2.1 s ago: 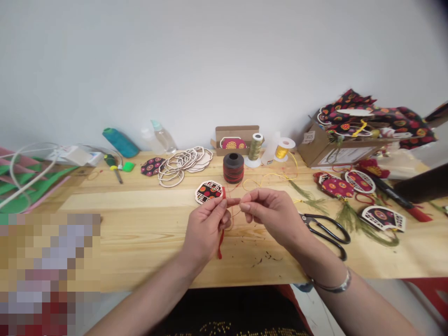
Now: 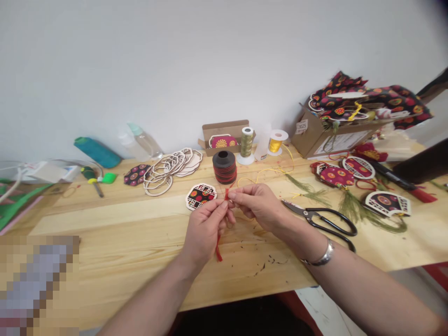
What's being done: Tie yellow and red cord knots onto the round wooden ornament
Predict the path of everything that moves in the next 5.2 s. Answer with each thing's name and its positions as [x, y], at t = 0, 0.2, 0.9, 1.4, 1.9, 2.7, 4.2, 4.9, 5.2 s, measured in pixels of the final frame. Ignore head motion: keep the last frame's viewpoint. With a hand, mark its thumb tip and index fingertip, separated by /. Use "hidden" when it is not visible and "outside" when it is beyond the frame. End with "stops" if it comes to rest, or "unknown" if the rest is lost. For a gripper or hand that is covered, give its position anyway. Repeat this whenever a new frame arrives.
right hand: [228, 192]/[231, 207] [228, 192]/[231, 205] [230, 190]/[236, 200] [228, 194]/[230, 202] [227, 193]/[229, 201] [229, 195]/[233, 202] [229, 196]/[231, 202] [236, 184]/[238, 190] [231, 190]/[234, 200]

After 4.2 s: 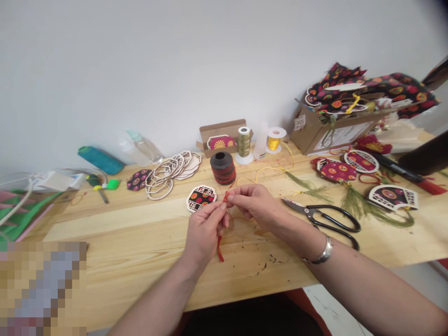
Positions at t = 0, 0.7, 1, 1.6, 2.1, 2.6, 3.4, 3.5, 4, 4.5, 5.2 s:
right hand: [227, 198]/[229, 204] [234, 186]/[236, 191] [228, 192]/[232, 202] [226, 196]/[229, 203] [228, 198]/[230, 203] [227, 198]/[230, 200] [227, 197]/[227, 200] [227, 198]/[227, 200] [232, 189]/[230, 195] [225, 200]/[225, 202] [226, 198]/[230, 204]

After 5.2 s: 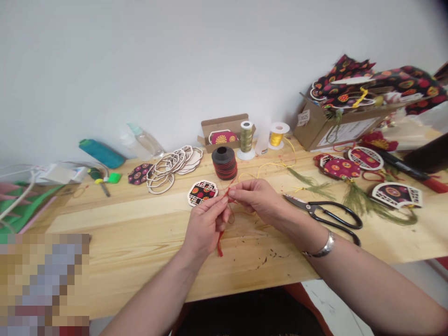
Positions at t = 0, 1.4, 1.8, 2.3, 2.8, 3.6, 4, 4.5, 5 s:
left hand: [230, 198]/[233, 200] [231, 198]/[233, 201] [232, 199]/[235, 203] [223, 193]/[224, 197] [224, 193]/[225, 199] [229, 196]/[231, 203] [232, 200]/[233, 207] [228, 196]/[227, 206] [232, 201]/[230, 204]
right hand: [228, 192]/[232, 198] [228, 193]/[231, 197] [229, 191]/[234, 197] [229, 185]/[230, 197] [228, 192]/[233, 200] [225, 198]/[219, 196] [226, 194]/[223, 195] [227, 193]/[229, 197] [227, 194]/[230, 199]

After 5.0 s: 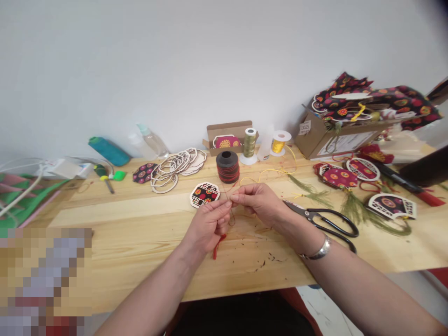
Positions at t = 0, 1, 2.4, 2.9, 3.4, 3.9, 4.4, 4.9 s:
red cord bundle: [223, 235] [217, 228] [213, 223] [218, 219] [218, 222] stops
left hand: [235, 203]/[232, 207] [229, 197]/[229, 195] [228, 190]/[231, 193] [224, 189]/[228, 192] [229, 193]/[229, 197] [228, 193]/[230, 196] [232, 195]/[233, 200] [233, 196]/[232, 201]
right hand: [230, 196]/[233, 201] [245, 170]/[228, 180] [251, 192]/[239, 179] [234, 194]/[234, 199] [235, 197]/[229, 201] [236, 195]/[232, 199] [237, 194]/[235, 198] [237, 194]/[235, 197]

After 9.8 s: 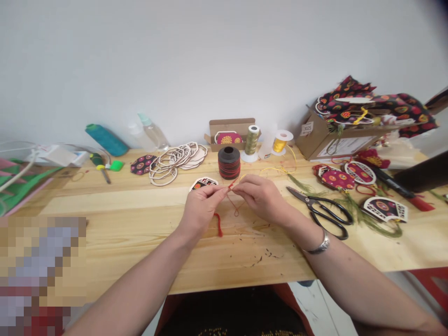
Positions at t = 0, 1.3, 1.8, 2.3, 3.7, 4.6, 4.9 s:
red cord bundle: [217, 215] [216, 214] [216, 213] [216, 214] [226, 190] [223, 190] [227, 192]

